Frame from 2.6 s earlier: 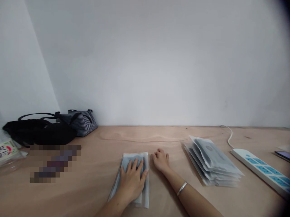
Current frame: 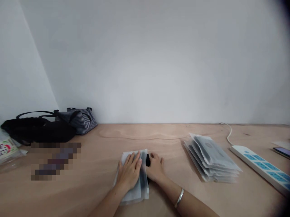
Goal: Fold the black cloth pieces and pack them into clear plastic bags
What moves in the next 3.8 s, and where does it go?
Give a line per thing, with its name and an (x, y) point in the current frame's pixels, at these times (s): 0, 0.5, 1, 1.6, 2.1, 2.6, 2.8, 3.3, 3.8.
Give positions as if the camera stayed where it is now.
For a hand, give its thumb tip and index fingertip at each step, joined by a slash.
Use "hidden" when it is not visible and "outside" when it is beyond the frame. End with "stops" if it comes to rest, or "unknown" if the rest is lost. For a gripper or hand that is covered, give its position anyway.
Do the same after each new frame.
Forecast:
frosted clear plastic zip bag: (131, 177) (131, 176) (99, 178) (97, 179) stops
black cloth piece: (147, 163) (169, 160) (173, 151) (171, 150) (163, 151) (163, 150) (161, 150) (152, 151) (151, 152)
left hand: (141, 161)/(140, 153) (149, 167)/(147, 157) (123, 171)/(123, 159) (151, 175)/(146, 161) (150, 176)/(142, 158) (165, 169)/(164, 156) (154, 163)/(147, 153) (149, 156)/(143, 147) (140, 143)/(138, 139)
right hand: (145, 162)/(147, 158) (162, 162)/(161, 151) (164, 152)/(165, 145) (176, 148)/(175, 142) (159, 147)/(157, 143) (164, 153)/(163, 146) (164, 154)/(163, 147) (160, 156)/(160, 148) (165, 148)/(161, 145)

